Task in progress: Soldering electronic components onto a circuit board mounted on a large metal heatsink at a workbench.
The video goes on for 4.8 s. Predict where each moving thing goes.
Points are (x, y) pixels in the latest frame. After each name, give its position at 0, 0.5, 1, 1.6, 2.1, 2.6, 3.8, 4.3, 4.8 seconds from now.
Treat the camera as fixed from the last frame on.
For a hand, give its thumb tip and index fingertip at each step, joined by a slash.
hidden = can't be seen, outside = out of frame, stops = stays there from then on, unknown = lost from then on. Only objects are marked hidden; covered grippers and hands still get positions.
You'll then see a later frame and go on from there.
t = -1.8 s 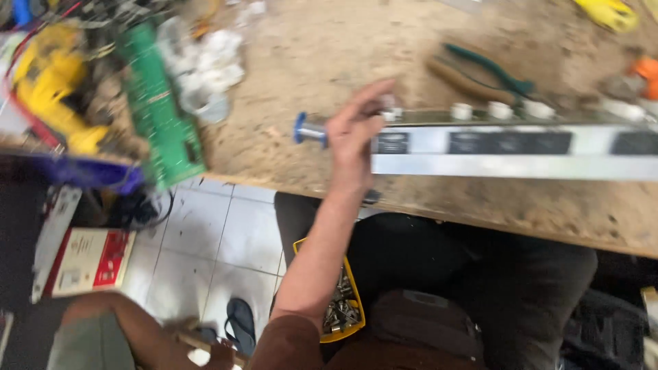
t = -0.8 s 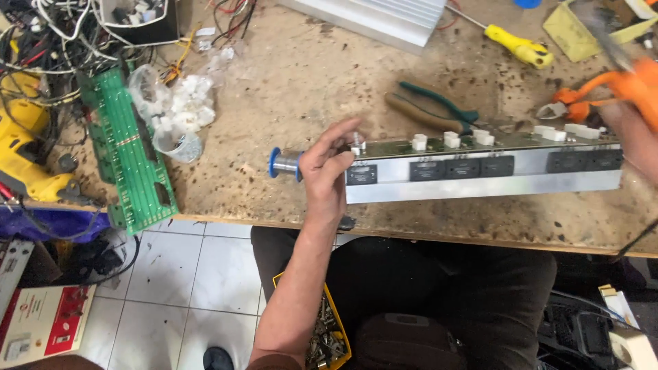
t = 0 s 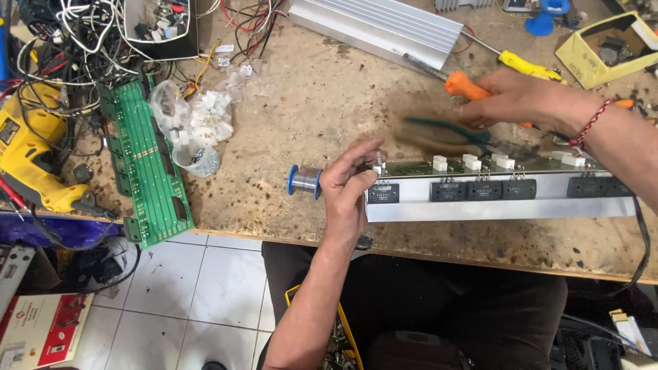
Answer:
long metal heatsink with green circuit board: (504, 190) (503, 190) (506, 193) (480, 199) (513, 193) (443, 211) (452, 200) stops
orange soldering iron: (460, 84) (439, 99) (453, 96) (495, 128) (371, 114) (362, 123) (364, 115) stops
blue spool of solder: (304, 181) (304, 181) (304, 181) (304, 181) (304, 181) (304, 181) (263, 220) (244, 177) (244, 187)
pliers with green and brown handles: (448, 135) (448, 150) (446, 156) (446, 156) hidden hidden hidden hidden hidden
left hand: (376, 174)/(379, 143) (377, 171)/(381, 142) (376, 174)/(378, 143) (374, 173)/(380, 143) (369, 174)/(368, 139) (373, 178)/(363, 137) (273, 213)/(260, 196) (258, 194)/(263, 174) (285, 204)/(283, 187)
right hand: (460, 116)/(480, 120) (441, 126)/(467, 130) (457, 124)/(471, 140) (481, 160)/(490, 181) (364, 154)/(397, 164) (360, 156)/(389, 171) (371, 159)/(377, 160) (371, 158)/(378, 162) (377, 158)/(377, 158)

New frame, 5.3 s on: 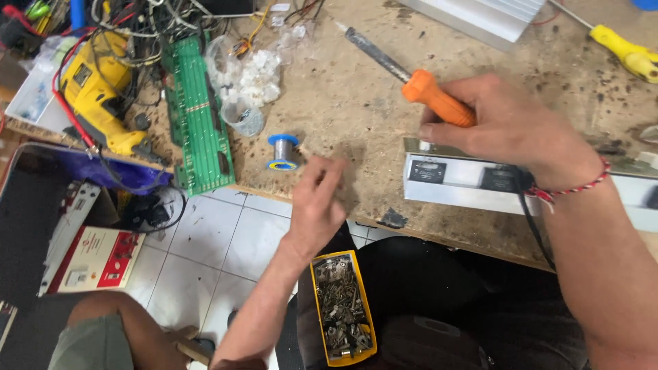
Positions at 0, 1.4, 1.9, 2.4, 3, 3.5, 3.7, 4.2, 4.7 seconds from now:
long metal heatsink with green circuit board: (524, 187) (521, 188) (518, 183) (508, 181) (521, 184) (528, 184) (531, 186) (547, 187) (545, 186)
orange soldering iron: (419, 86) (425, 82) (451, 77) (433, 79) (429, 81) (440, 72) (452, 65) (460, 62) (462, 58)
left hand: (332, 182)/(346, 167) (342, 156)/(348, 151) (307, 178)/(316, 169) (374, 202)/(382, 193) (395, 213)/(399, 210) (404, 152)/(400, 119) (420, 147)/(416, 111) (432, 144)/(428, 113) (432, 153)/(438, 127)
right hand: (420, 131)/(459, 134) (431, 123)/(454, 130) (443, 122)/(444, 113) (425, 124)/(427, 110) (432, 125)/(433, 119) (440, 118)/(442, 117) (458, 114)/(440, 98) (460, 119)/(467, 109) (475, 109)/(483, 104)

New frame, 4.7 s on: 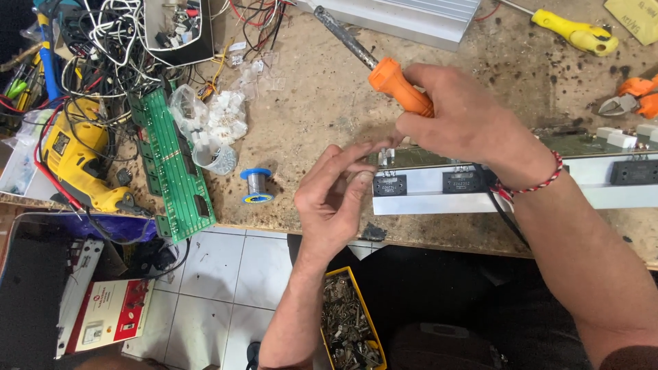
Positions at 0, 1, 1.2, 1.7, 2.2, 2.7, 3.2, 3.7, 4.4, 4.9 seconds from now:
orange soldering iron: (387, 75) (383, 72) (382, 72) (381, 72) (392, 61) (446, 69) (440, 121) (420, 131) (417, 125) (481, 143)
short piece of solder wire: hidden hidden hidden hidden (356, 195) (363, 183) (366, 182) (378, 184) (369, 189) (369, 188)
left hand: (370, 172)/(369, 147) (355, 192)/(357, 169) (356, 192)/(356, 171) (331, 193)/(323, 174) (356, 204)/(310, 192) (362, 194)/(322, 176) (361, 193)/(323, 174) (365, 192)/(329, 178) (367, 196)/(331, 181) (370, 193)/(333, 182)
right hand: (411, 120)/(416, 114) (395, 126)/(399, 110) (402, 120)/(397, 108) (378, 132)/(402, 111) (393, 107)/(382, 83) (435, 114)/(441, 97) (407, 172)/(410, 162) (395, 182)/(403, 172) (398, 172)/(401, 146) (468, 173)/(507, 191)

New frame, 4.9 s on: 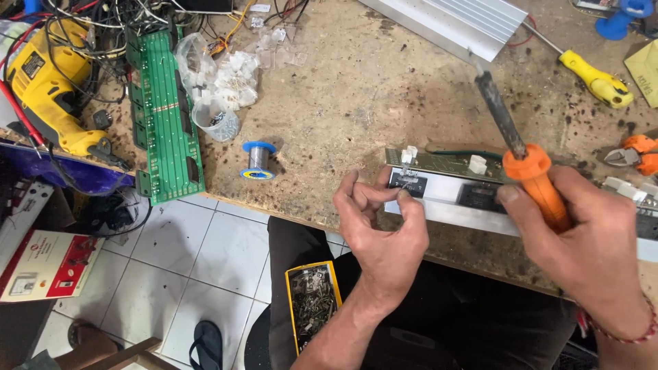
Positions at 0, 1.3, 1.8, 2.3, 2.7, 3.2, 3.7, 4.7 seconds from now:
long metal heatsink with green circuit board: (509, 197) (509, 197) (532, 210) (520, 207) (522, 205) (526, 203) (531, 206) (529, 198)
orange soldering iron: (526, 164) (544, 195) (468, 143) (452, 138) (456, 136) (455, 134) (455, 145) (548, 214)
short piece of solder wire: (405, 187) (407, 181) (405, 189) (399, 185) (418, 200) (406, 197) (431, 200) hidden
left hand: (404, 193)/(369, 174) (400, 190)/(379, 176) (396, 195)/(376, 179) (393, 194)/(366, 174) (415, 204)/(375, 189) (399, 202)/(358, 187) (405, 199)/(365, 181) (407, 194)/(372, 180)
right hand: (506, 192)/(542, 218) (545, 222)/(567, 192) (431, 195)/(482, 148) (430, 189)/(479, 134) (445, 182)/(479, 132) (449, 178)/(481, 131) (456, 187)/(482, 137) (573, 244)/(575, 194)

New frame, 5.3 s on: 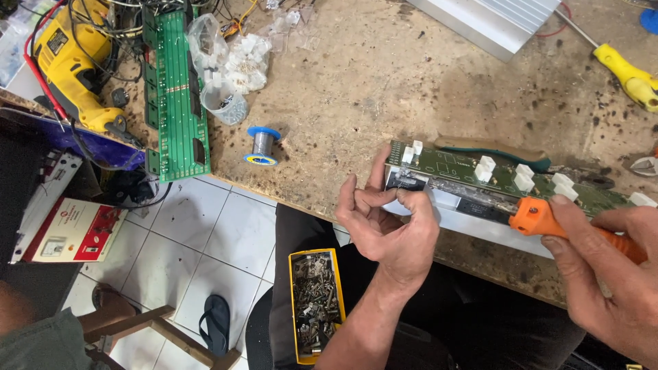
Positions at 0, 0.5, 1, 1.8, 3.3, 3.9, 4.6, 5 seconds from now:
right hand: (558, 239)/(558, 200) (556, 251)/(556, 202) (553, 248)/(556, 203) (554, 258)/(558, 208) (559, 265)/(552, 217) (555, 262)/(553, 216) (556, 262)/(559, 216) (556, 258)/(560, 215)

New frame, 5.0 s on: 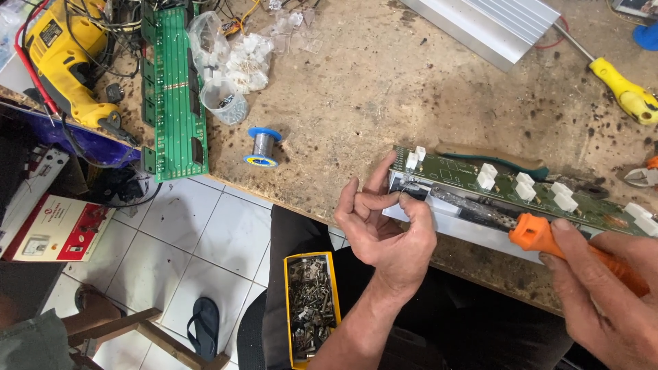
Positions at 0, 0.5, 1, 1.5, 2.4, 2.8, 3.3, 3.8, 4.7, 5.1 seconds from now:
right hand: (555, 265)/(560, 223) (558, 273)/(565, 225) (563, 274)/(572, 226) (557, 268)/(562, 227) (553, 267)/(557, 225) (551, 272)/(556, 226) (550, 274)/(554, 227) (551, 279)/(555, 232) (550, 284)/(552, 235) (555, 290)/(557, 239)

